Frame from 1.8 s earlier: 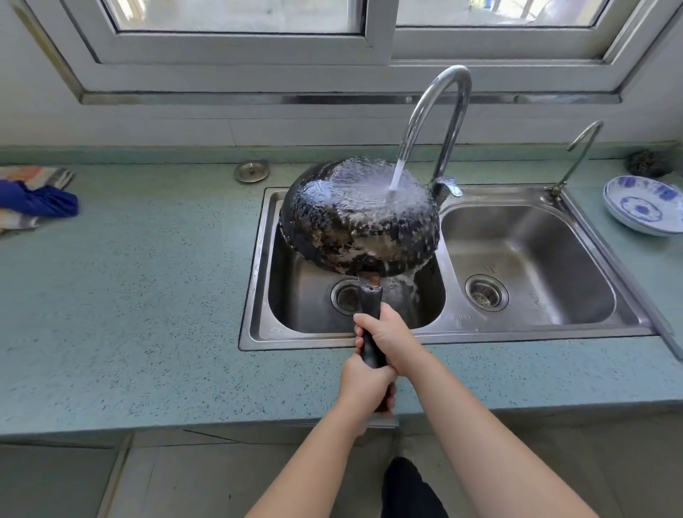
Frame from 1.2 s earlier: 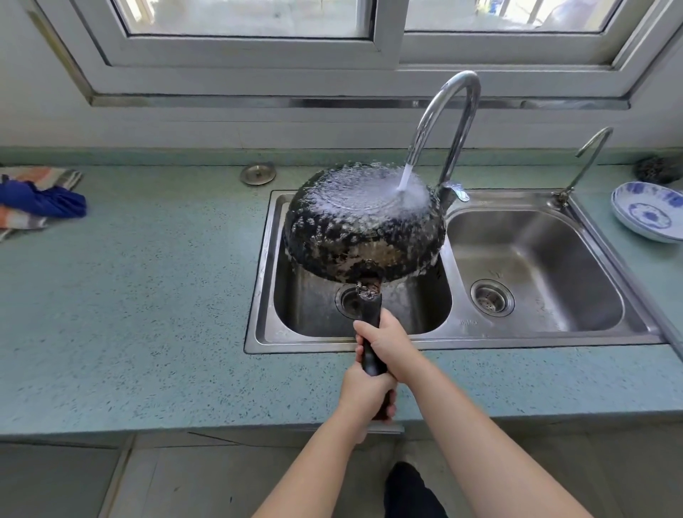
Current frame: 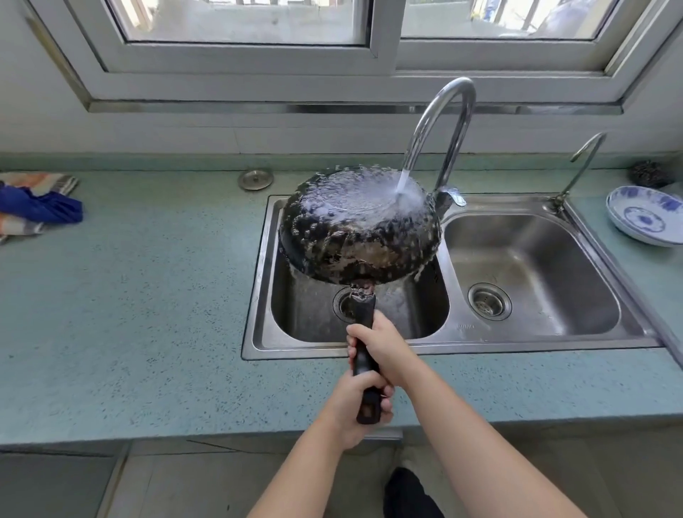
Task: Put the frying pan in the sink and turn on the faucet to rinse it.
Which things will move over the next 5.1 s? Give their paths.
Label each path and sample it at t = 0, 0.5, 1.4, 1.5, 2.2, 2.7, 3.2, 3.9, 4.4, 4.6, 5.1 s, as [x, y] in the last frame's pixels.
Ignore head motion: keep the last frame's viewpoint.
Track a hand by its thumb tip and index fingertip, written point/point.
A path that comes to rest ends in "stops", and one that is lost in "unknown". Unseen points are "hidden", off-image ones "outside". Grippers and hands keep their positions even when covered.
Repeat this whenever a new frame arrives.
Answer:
black frying pan: [360, 226] [332, 227] [358, 222] [367, 224] [340, 237] [350, 258] [353, 271] stops
left hand: [386, 389]/[386, 379] [362, 387]/[359, 375] [360, 386]/[359, 366] [371, 392]/[362, 371] [362, 385]/[352, 370] [393, 406]/[379, 395] [397, 429]/[376, 414] [388, 419]/[364, 387] [400, 339]/[379, 318] [430, 303]/[411, 292] [435, 290]/[423, 271]
right hand: [349, 332]/[356, 327] [327, 333]/[339, 326] [337, 332]/[341, 337] [341, 334]/[347, 341] [325, 337]/[337, 340] [348, 351]/[351, 362] [351, 378]/[356, 383] [361, 380]/[374, 378] [438, 315]/[440, 302] [464, 277]/[468, 259] [457, 247]/[458, 217]

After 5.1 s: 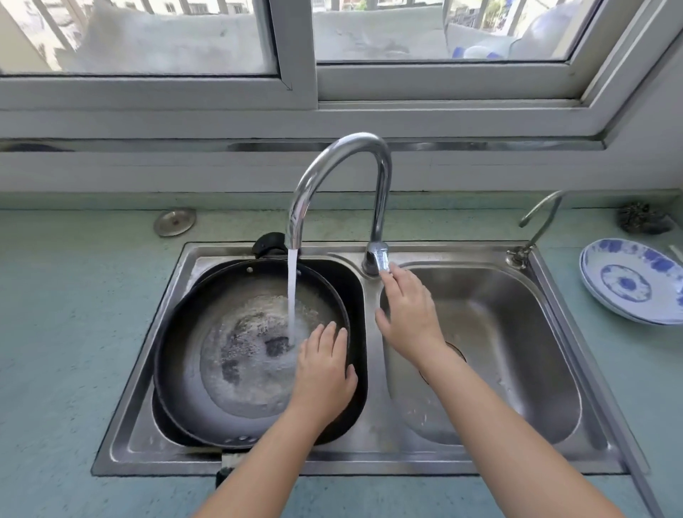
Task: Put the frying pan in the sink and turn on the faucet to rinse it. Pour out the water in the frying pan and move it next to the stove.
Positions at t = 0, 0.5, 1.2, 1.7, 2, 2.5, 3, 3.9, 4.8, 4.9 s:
black frying pan: [252, 352] [252, 352] [252, 352] [252, 352] [247, 353] [252, 356] [277, 362] [251, 361] [270, 353] [264, 356]
left hand: [344, 383]/[338, 351] [347, 386]/[340, 357] [293, 443]/[290, 406] outside/[219, 491] outside outside outside outside outside outside
right hand: [378, 326]/[383, 286] [369, 309]/[374, 276] [339, 401]/[350, 372] [257, 517]/[272, 488] outside outside outside outside [202, 517]/outside outside

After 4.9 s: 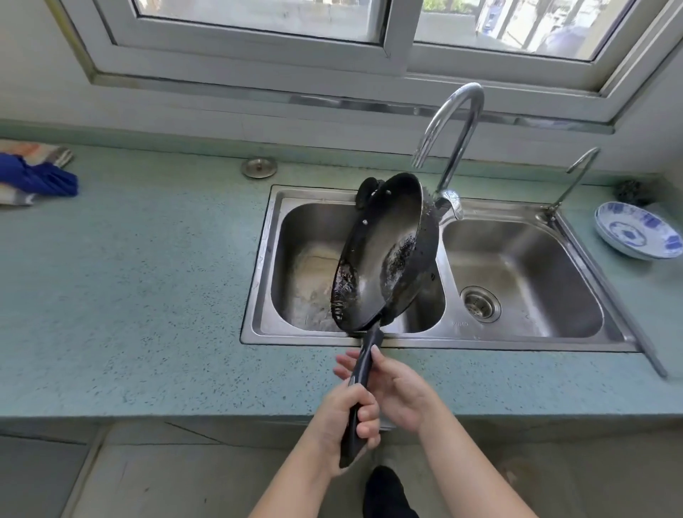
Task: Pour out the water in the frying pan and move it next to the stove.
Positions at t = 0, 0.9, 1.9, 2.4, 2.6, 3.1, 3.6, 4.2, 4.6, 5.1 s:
black frying pan: [384, 254] [376, 246] [360, 255] [359, 255] [358, 256] [358, 255] [359, 255] [375, 250] [359, 271] [363, 270]
left hand: [376, 403]/[366, 401] [375, 407]/[381, 399] [382, 408]/[382, 404] [379, 408]/[380, 404] [379, 409]/[380, 403] [379, 412]/[381, 403] [382, 416]/[382, 403] [382, 415]/[371, 386] [385, 423]/[370, 398] [390, 414]/[372, 389]
right hand: [359, 345]/[344, 357] [359, 354]/[358, 366] [357, 363]/[359, 370] [355, 363]/[357, 370] [353, 363]/[356, 371] [353, 363]/[356, 371] [353, 364]/[356, 370] [361, 345]/[350, 357] [361, 358]/[343, 371] [345, 369]/[349, 378]

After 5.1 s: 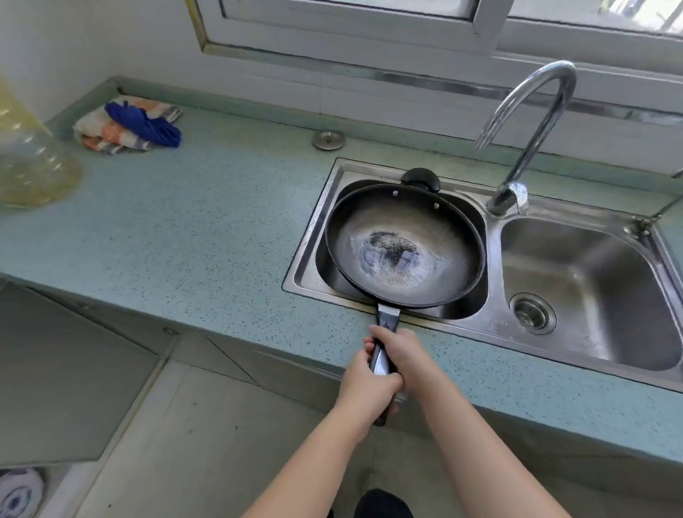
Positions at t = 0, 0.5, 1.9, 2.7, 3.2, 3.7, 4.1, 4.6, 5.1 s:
black frying pan: [406, 247] [422, 243] hidden hidden hidden hidden hidden hidden hidden
left hand: [398, 378]/[387, 353] [419, 373]/[399, 354] unknown
right hand: [367, 331]/[368, 338] [382, 334]/[386, 338] unknown

